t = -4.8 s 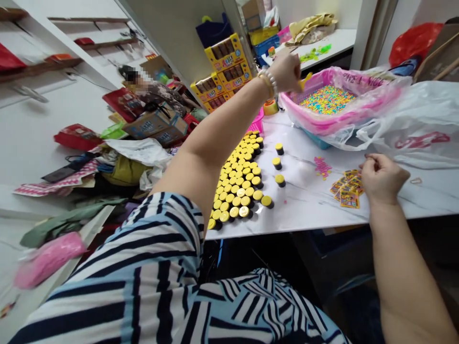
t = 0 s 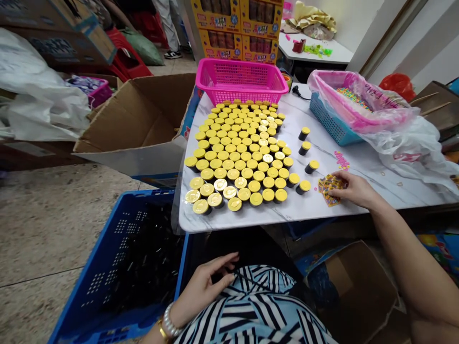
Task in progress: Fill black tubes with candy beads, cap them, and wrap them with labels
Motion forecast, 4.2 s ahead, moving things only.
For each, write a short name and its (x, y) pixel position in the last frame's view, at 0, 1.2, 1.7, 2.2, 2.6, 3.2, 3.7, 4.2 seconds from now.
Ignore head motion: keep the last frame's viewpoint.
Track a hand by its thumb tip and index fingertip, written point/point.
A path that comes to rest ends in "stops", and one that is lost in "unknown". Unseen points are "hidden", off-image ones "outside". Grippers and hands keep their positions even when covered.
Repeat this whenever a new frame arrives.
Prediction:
yellow printed label sleeve: hidden (331, 187) (344, 185) (271, 256) (256, 265) (259, 246) (243, 249) (236, 247)
left hand: (233, 274)/(238, 253) (233, 270)/(241, 255) (243, 264)/(252, 250) (270, 255)/(266, 252) (254, 257)/(256, 261) (250, 263)/(251, 253) (239, 251)/(241, 247) (229, 246)/(228, 250)
right hand: (329, 191)/(332, 178) (334, 191)/(335, 189) (348, 187)/(351, 186) (271, 257)/(276, 236) (258, 260)/(258, 254) (260, 252)/(261, 248) (247, 252)/(248, 253) (239, 253)/(244, 257)

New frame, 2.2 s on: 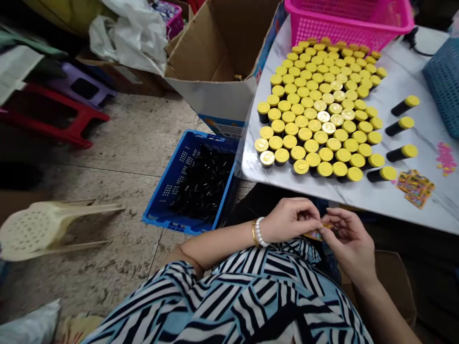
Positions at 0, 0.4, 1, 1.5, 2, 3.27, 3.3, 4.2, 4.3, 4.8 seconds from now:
yellow printed label sleeve: (323, 227) (301, 229) (308, 214) (289, 210) (280, 205) (276, 202) (277, 202) (287, 202) (287, 203) (292, 199)
black tube with yellow cap: (381, 174) (381, 174) (381, 174) (381, 174) (381, 174) (377, 191) (377, 192) (306, 210) (304, 210) (328, 206)
left hand: (326, 227)/(319, 222) (305, 222)/(301, 225) (303, 225)/(300, 217) (289, 210)/(287, 208) (275, 202)/(273, 205) (274, 198)/(271, 201) (275, 198)/(272, 201) (284, 199)/(280, 198) (284, 200)/(281, 200) (289, 197)/(284, 195)
right hand: (322, 228)/(330, 212) (304, 225)/(301, 220) (304, 218)/(304, 215) (291, 214)/(291, 215) (280, 212)/(283, 217) unknown

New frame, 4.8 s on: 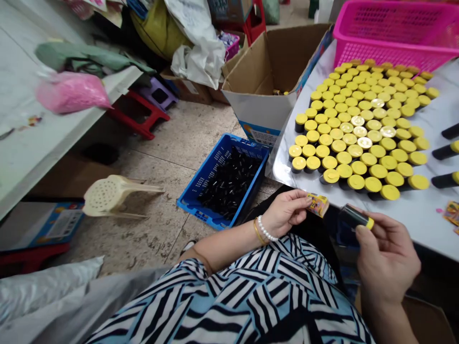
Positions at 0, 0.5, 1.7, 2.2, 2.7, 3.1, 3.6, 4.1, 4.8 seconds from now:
yellow printed label sleeve: (318, 204) (327, 221) (314, 259) (319, 247) (311, 231) (309, 244) (308, 237) (385, 186) hidden
black tube with yellow cap: (356, 219) (349, 236) (326, 280) (323, 260) (311, 237) (309, 251) (306, 240) (390, 188) hidden
left hand: (316, 201)/(310, 201) (326, 219)/(321, 215) (320, 302)/(323, 242) (331, 274)/(332, 243) (305, 255)/(311, 218) (306, 251)/(313, 236) (309, 227)/(309, 231) (307, 227)/(307, 231) (302, 224)/(303, 227)
right hand: (352, 224)/(361, 214) (349, 238)/(356, 227) (332, 278)/(348, 261) (332, 264)/(338, 249) (319, 239)/(321, 222) (319, 245)/(322, 238) (315, 238)/(324, 213) (391, 194)/(392, 181) unknown

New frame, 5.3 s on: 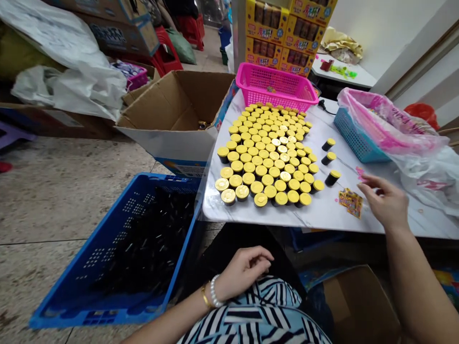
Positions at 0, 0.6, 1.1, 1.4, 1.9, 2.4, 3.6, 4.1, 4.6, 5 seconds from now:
yellow printed label sleeve: hidden (355, 208) (265, 241) (270, 254) (266, 258) (263, 253) (259, 242) stops
black tube with yellow cap: (304, 200) (304, 200) (304, 200) (304, 200) (304, 200) (304, 200) (311, 221) (277, 236) (275, 239) (274, 241)
left hand: (270, 262)/(273, 263) (281, 252)/(280, 252) (264, 247)/(269, 237) (253, 261)/(251, 236) (258, 267)/(260, 260) (259, 256)/(256, 252) (251, 243)/(250, 242) (253, 241)/(256, 236) stops
right hand: (355, 187)/(359, 178) (355, 210)/(357, 207) (272, 242)/(276, 225) (267, 255)/(270, 255) (270, 255)/(270, 259) (259, 259)/(259, 259) (313, 220)/(319, 207) (284, 243)/(284, 229) unknown

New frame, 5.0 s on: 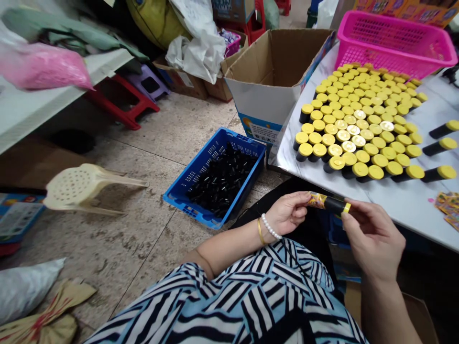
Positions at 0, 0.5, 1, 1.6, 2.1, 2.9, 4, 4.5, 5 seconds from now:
yellow printed label sleeve: (318, 201) (314, 203) (311, 202) (325, 198) (333, 202) (327, 198) (323, 204) (313, 214) (308, 212)
black tube with yellow cap: (337, 205) (332, 212) (330, 209) (349, 204) (353, 210) (350, 210) (336, 213) (328, 219) (322, 218)
left hand: (314, 196)/(314, 197) (311, 199)/(310, 201) (310, 200)/(310, 202) (323, 194)/(321, 194) (333, 195)/(330, 196) (328, 195)/(322, 191) (320, 196)/(316, 193) (324, 229)/(327, 211) (322, 226)/(327, 208)
right hand: (344, 215)/(348, 203) (338, 223)/(343, 207) (336, 219)/(340, 209) (353, 215)/(357, 196) (357, 215)/(357, 201) (347, 220)/(361, 209) (333, 221)/(343, 208) (334, 229)/(335, 213) (332, 229)/(330, 216)

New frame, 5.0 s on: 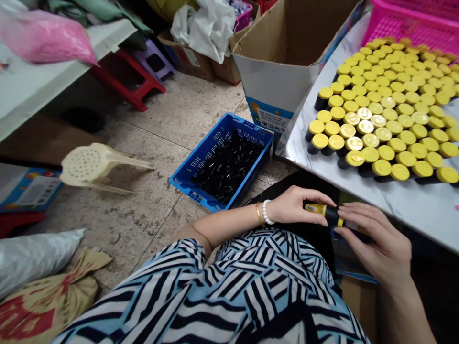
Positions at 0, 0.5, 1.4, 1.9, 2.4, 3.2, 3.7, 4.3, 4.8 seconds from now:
yellow printed label sleeve: (316, 209) (325, 209) (317, 212) (314, 206) (314, 201) (318, 206) (317, 211) (316, 203) (317, 206)
black tube with yellow cap: (331, 217) (330, 211) (320, 213) (317, 207) (316, 203) (319, 208) (318, 212) (317, 206) (319, 208)
left hand: (330, 226)/(337, 207) (328, 216)/(328, 208) (326, 228)/(326, 211) (325, 208)/(321, 204) (319, 209)/(321, 188) (324, 207)/(318, 206) (323, 205)/(320, 205) (327, 207)/(318, 215) (317, 206)/(310, 219)
right hand: (340, 230)/(340, 217) (337, 225)/(343, 209) (326, 221)/(332, 210) (321, 222)/(326, 208) (321, 210)/(319, 206) (324, 214)/(325, 205) (322, 211)/(320, 205) (321, 212)/(323, 208) (323, 213)/(319, 206)

